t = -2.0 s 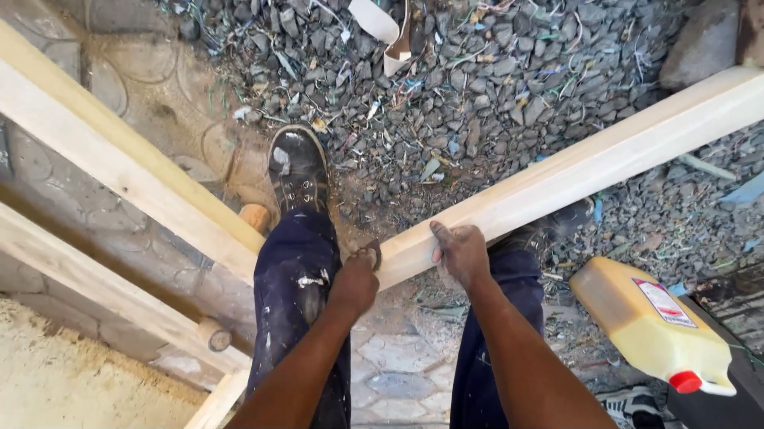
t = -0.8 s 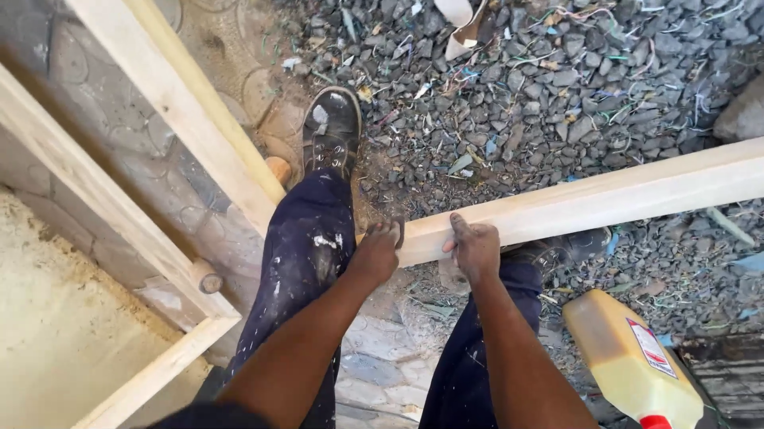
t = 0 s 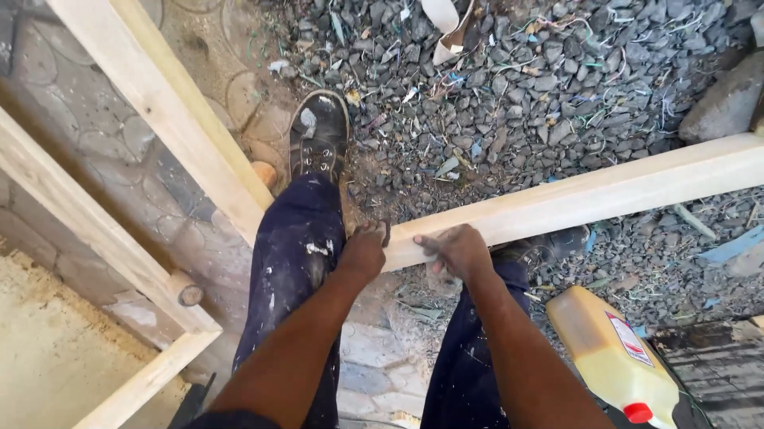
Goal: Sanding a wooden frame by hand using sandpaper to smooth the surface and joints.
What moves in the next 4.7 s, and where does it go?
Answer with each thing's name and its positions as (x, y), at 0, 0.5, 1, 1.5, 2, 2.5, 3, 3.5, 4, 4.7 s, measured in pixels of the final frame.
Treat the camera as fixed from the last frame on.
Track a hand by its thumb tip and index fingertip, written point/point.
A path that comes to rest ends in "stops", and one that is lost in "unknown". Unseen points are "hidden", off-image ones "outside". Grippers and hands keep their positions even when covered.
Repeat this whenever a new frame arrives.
dark folded sandpaper: (380, 235) (379, 239) (383, 240) (375, 235) (390, 239) (392, 227) (376, 247) (376, 235) (379, 244) (353, 231)
left hand: (377, 248)/(382, 224) (382, 253)/(380, 239) (387, 259)/(386, 228) (378, 250)/(381, 240) (396, 256)/(402, 245) (395, 235)/(395, 232) (388, 268)/(383, 240) (381, 243)/(379, 227) (381, 262)/(384, 256) (367, 222)/(357, 224)
right hand: (420, 241)/(427, 253) (429, 237)/(436, 249) (432, 249)/(432, 252) (438, 251)/(425, 253) (441, 255)/(435, 257) (435, 252)/(434, 254) (438, 247)/(437, 247) stops

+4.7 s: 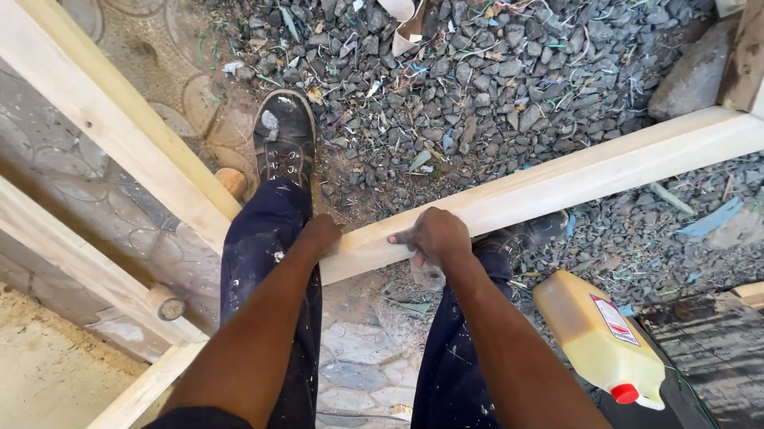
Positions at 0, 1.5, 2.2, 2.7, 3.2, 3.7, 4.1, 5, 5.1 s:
dark folded sandpaper: (331, 235) (357, 246) (362, 237) (359, 228) (320, 207) (303, 182) (343, 189) (531, 312) (555, 344)
left hand: (344, 225)/(335, 227) (349, 273)/(358, 239) (374, 250)/(363, 237) (369, 224)/(361, 218) (330, 213)/(327, 198) (305, 189)/(304, 176) (339, 197)/(340, 188) (517, 336)/(470, 306) (551, 369)/(505, 347)
right hand: (410, 244)/(412, 251) (398, 239)/(408, 251) (399, 241)/(414, 254) (396, 240)/(408, 255) (401, 217)/(415, 230) (308, 285)/(311, 267) (437, 247)/(428, 204) (562, 306)/(568, 274) (572, 338)/(569, 313)

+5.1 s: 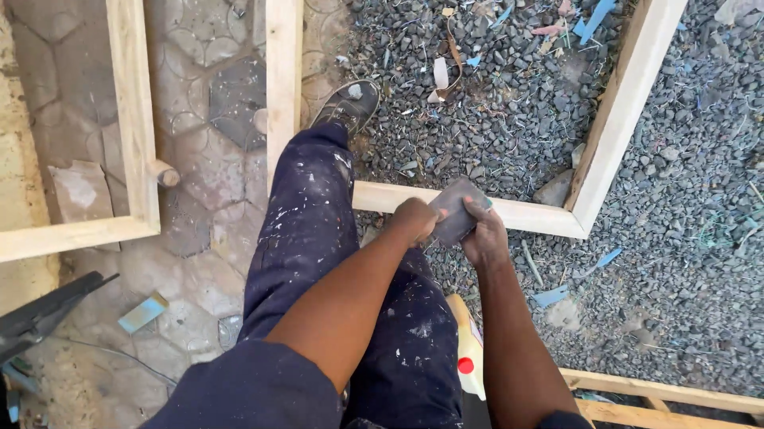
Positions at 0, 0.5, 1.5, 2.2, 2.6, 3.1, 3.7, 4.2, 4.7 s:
dark folded sandpaper: (457, 211) (414, 194) (327, 184) (318, 182) (323, 184) (383, 186) (350, 178) (347, 167) (295, 125)
left hand: (452, 218)/(431, 223) (400, 202)/(385, 209) (285, 178)/(287, 180) (290, 181)/(287, 180) (288, 180)/(287, 178) (285, 177)/(284, 174) (295, 171)/(296, 167) (294, 163)/(292, 161) (288, 69)/(286, 108)
right hand: (467, 198)/(469, 195) (413, 178)/(415, 176) (325, 197)/(314, 177) (316, 190)/(304, 176) (317, 192)/(318, 186) (373, 193)/(377, 189) (350, 186)/(337, 169) (349, 175)/(342, 160) (293, 126)/(294, 125)

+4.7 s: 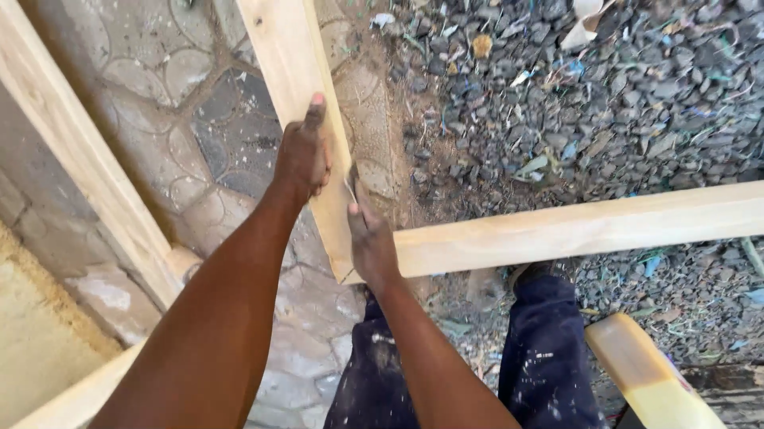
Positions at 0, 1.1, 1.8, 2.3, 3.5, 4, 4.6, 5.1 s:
dark folded sandpaper: (355, 187) (345, 107) (350, 141) (357, 195) (359, 200) (456, 241) (526, 231) (529, 201)
left hand: (315, 94)/(333, 166) (314, 88)/(341, 145) (319, 85)/(335, 144) (312, 82)/(331, 144) (318, 83)/(334, 143) (341, 120)/(346, 159) (494, 240)/(479, 212) (474, 248)/(438, 219)
right hand: (356, 195)/(349, 181) (354, 96)/(341, 122) (349, 159)/(348, 163) (368, 208)/(355, 228) (363, 155)/(357, 171) (472, 221)/(457, 232) (547, 211)/(535, 218) (529, 203)/(521, 178)

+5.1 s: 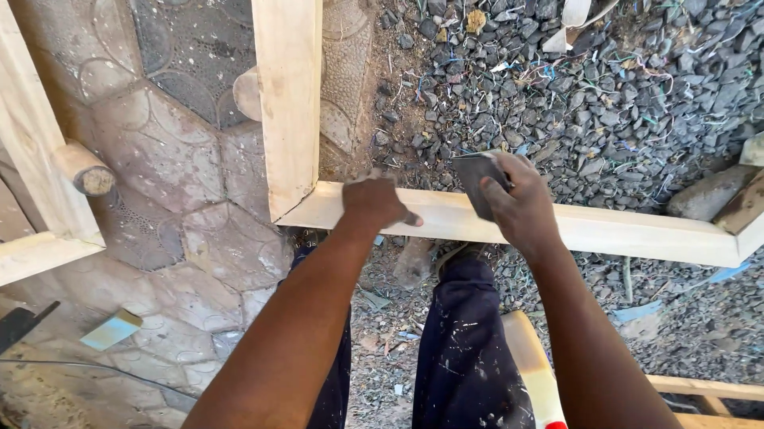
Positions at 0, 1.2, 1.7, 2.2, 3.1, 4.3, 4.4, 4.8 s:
dark folded sandpaper: (482, 182) (416, 178) (395, 176) (375, 181) (384, 188) (383, 183) (423, 179) (419, 178)
left hand: (420, 219)/(392, 186) (372, 216)/(367, 224) (363, 212)/(367, 222) stops
right hand: (482, 183)/(480, 160) (398, 175)/(404, 178) (382, 167)/(389, 177) (360, 179)/(368, 192) (390, 196)/(390, 193) (360, 165)/(370, 183) (424, 179)/(426, 177) (416, 184)/(401, 177)

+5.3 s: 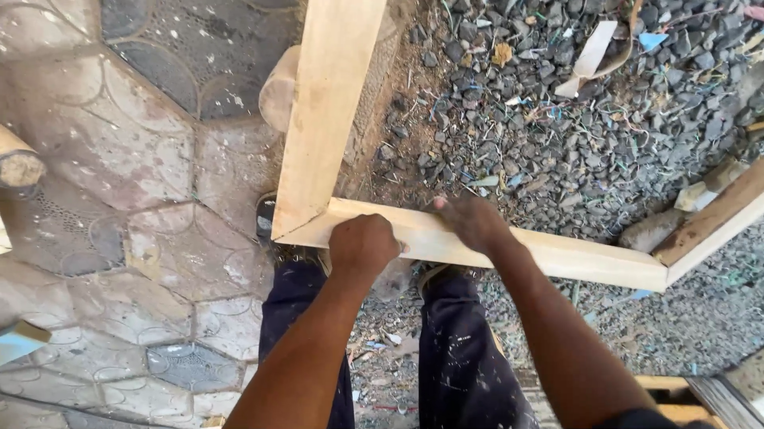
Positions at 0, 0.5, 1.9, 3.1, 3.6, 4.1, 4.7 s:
dark folded sandpaper: (446, 210) (406, 206) (415, 213) (551, 262) (569, 262) (451, 249) (469, 235)
left hand: (386, 240)/(384, 248) (386, 241)/(383, 249) (389, 247)/(383, 253) (415, 249)/(396, 214) (469, 265)/(468, 232) (406, 259)/(408, 218) (467, 287)/(464, 245)
right hand: (441, 213)/(437, 221) (412, 218)/(397, 206) (414, 220)/(417, 225) (525, 264)/(543, 245) (566, 282)/(554, 247) (438, 277)/(428, 231) (446, 265)/(450, 257)

